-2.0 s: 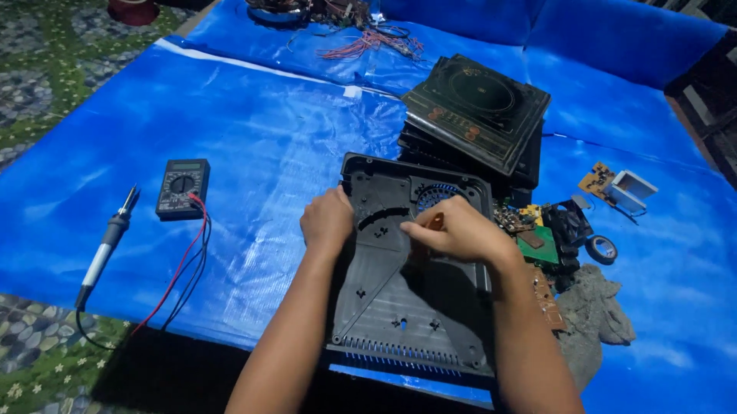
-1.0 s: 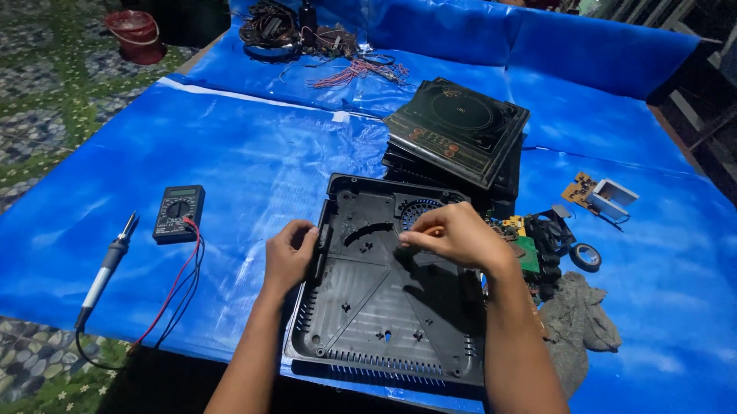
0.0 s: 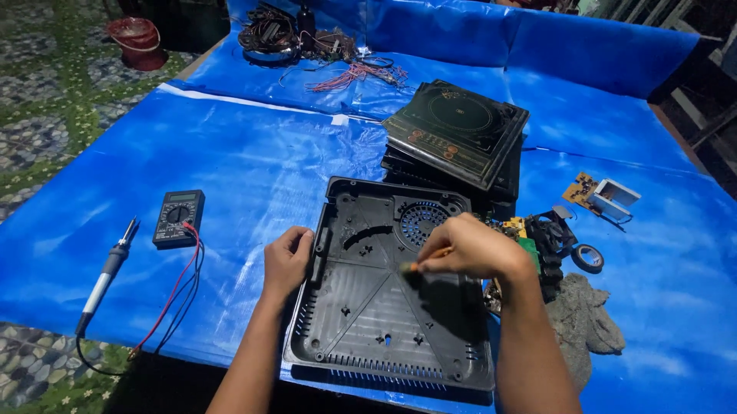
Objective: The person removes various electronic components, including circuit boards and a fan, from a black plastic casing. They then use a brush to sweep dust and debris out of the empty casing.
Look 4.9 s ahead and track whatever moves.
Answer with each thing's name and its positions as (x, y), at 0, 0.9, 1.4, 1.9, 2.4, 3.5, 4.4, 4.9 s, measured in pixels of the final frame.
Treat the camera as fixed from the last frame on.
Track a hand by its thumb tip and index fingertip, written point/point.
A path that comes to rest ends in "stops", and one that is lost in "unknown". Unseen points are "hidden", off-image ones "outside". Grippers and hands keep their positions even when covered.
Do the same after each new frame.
small orange-handled brush: (428, 260) (442, 248) (442, 241) (437, 241) (448, 246) (443, 263) (449, 261) (454, 262)
right hand: (425, 266)/(419, 260) (440, 259)/(436, 252) (446, 247)/(440, 241) (446, 247)/(437, 242) (455, 250)/(447, 245) (451, 264)/(443, 260) (456, 266)/(449, 262) (460, 260)/(452, 259)

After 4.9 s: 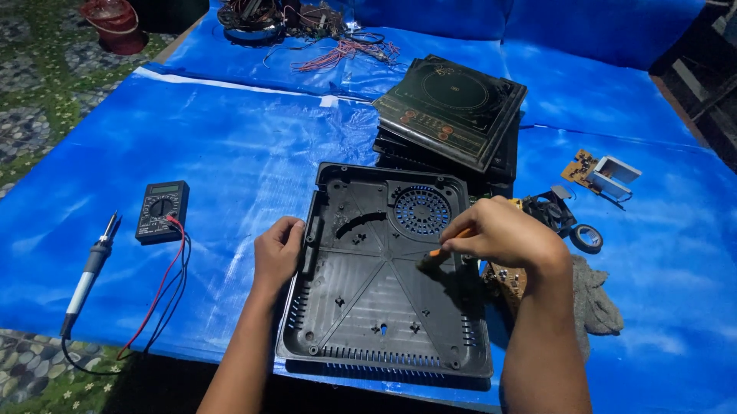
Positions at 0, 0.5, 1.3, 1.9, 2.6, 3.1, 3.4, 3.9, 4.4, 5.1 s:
small orange-handled brush: (447, 246) (449, 246) (443, 269) (451, 247) (449, 268) (455, 269) (467, 256) (454, 264) (461, 275) (483, 274)
right hand: (454, 243)/(445, 242) (455, 245)/(446, 243) (445, 267)/(436, 268) (459, 249)/(451, 248) (453, 262)/(443, 268) (460, 266)/(451, 266) (478, 261)/(470, 254) (458, 270)/(454, 265) (464, 279)/(467, 274) (490, 267)/(486, 265)

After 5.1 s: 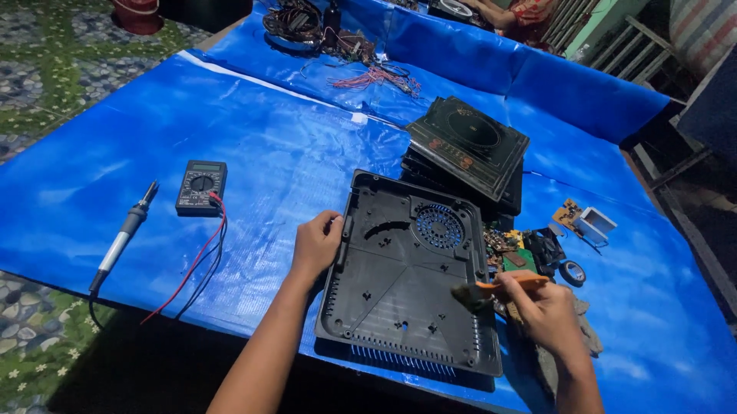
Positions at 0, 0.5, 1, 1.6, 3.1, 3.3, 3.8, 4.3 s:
small orange-handled brush: (499, 286) (497, 301) (483, 323) (474, 308) (443, 337) (446, 309) (430, 321) (427, 328)
right hand: (507, 281)/(501, 280) (501, 300)/(492, 303) (486, 324)/(479, 329) (476, 311)/(466, 311) (447, 342)/(436, 340) (446, 312)/(441, 312) (428, 326)/(423, 327) (430, 328)/(420, 332)

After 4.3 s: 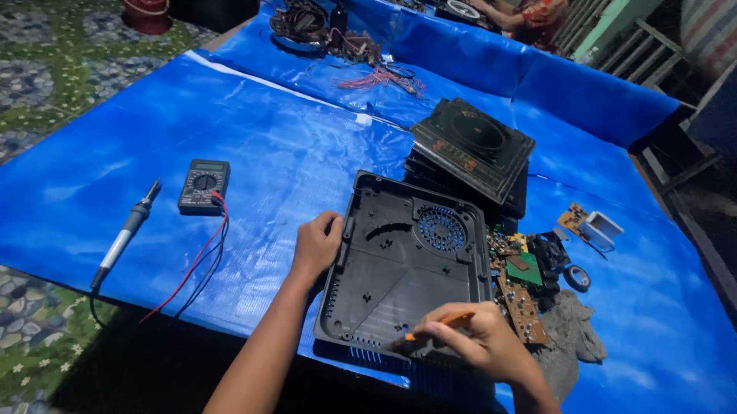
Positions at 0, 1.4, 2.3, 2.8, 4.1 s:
small orange-handled brush: (428, 330) (398, 299) (386, 310) (378, 310) (371, 293)
right hand: (431, 330)/(421, 334) (397, 303)/(391, 301) (383, 314)/(379, 315) (382, 308)/(372, 312) (370, 295)/(363, 294)

